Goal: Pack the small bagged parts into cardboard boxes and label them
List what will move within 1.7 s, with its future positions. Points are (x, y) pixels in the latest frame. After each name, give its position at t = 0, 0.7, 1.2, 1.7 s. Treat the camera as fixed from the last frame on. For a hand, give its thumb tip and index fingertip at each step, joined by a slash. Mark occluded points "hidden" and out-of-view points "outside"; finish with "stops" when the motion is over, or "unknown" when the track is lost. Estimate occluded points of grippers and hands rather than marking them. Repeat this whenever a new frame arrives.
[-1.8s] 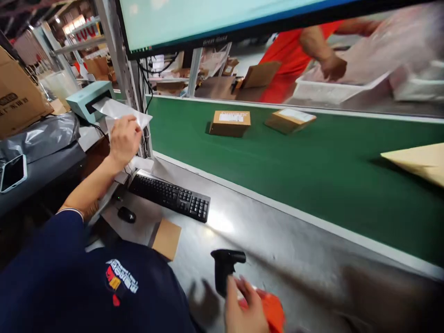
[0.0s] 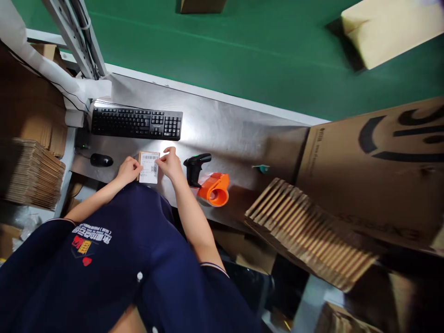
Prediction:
white shipping label: (148, 167) (155, 163) (160, 160) (209, 323)
small cardboard box: (148, 168) (149, 168) (156, 161) (210, 316)
left hand: (141, 167)/(139, 170) (163, 174)/(164, 155) (158, 172)/(170, 146) (172, 240)/(185, 253)
right hand: (158, 161)/(162, 153) (169, 163)/(175, 162) unknown

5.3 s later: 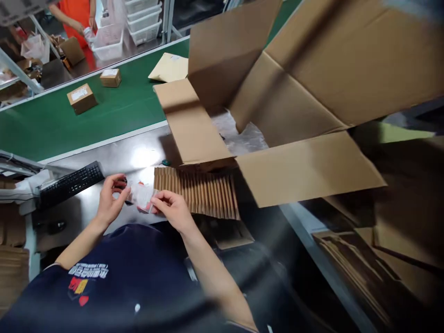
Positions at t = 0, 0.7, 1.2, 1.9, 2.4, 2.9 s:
small clear plastic bag: (141, 195) (57, 243) (71, 226) (73, 229) (82, 208) (65, 213)
left hand: (131, 188)/(126, 182) (58, 240)/(63, 242) (71, 232)/(72, 228) (75, 238)/(82, 206) (86, 212)/(85, 203) (81, 210)/(85, 210)
right hand: (148, 198)/(153, 203) (54, 238)/(66, 239) (73, 229)/(76, 229) (72, 230)/(74, 231) (88, 205)/(98, 201) (84, 207)/(93, 205)

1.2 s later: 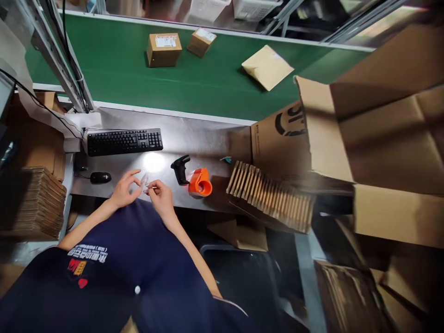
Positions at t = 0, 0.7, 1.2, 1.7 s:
small clear plastic bag: (144, 184) (148, 187) (131, 168) (129, 166)
left hand: (141, 189)/(140, 186) (154, 199)/(155, 167) (138, 173)/(135, 163) (153, 170)/(148, 172)
right hand: (147, 187)/(148, 189) (150, 189)/(149, 190) (161, 169)/(165, 167) (156, 169)/(158, 170)

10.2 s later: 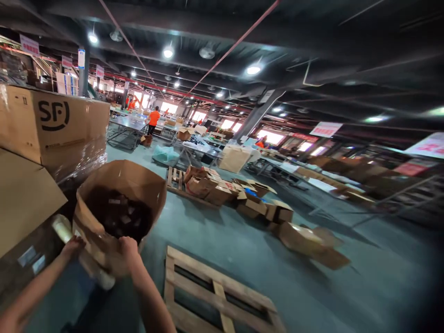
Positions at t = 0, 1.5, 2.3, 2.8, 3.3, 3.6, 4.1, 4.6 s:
large open carton of parcels: (119, 213) outside hidden hidden hidden hidden hidden hidden

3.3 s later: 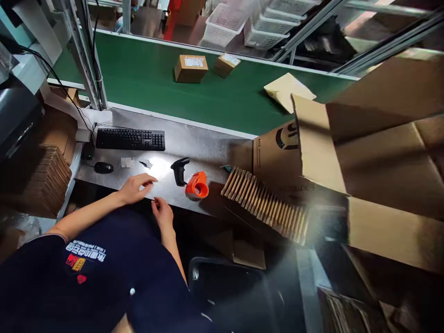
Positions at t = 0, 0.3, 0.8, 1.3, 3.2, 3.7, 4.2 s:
left hand: (149, 190)/(153, 184) (148, 177)/(149, 169) (125, 161)/(123, 153) (109, 153)/(107, 145) (139, 172)/(145, 171) (142, 174)/(147, 168) (143, 179)/(142, 179)

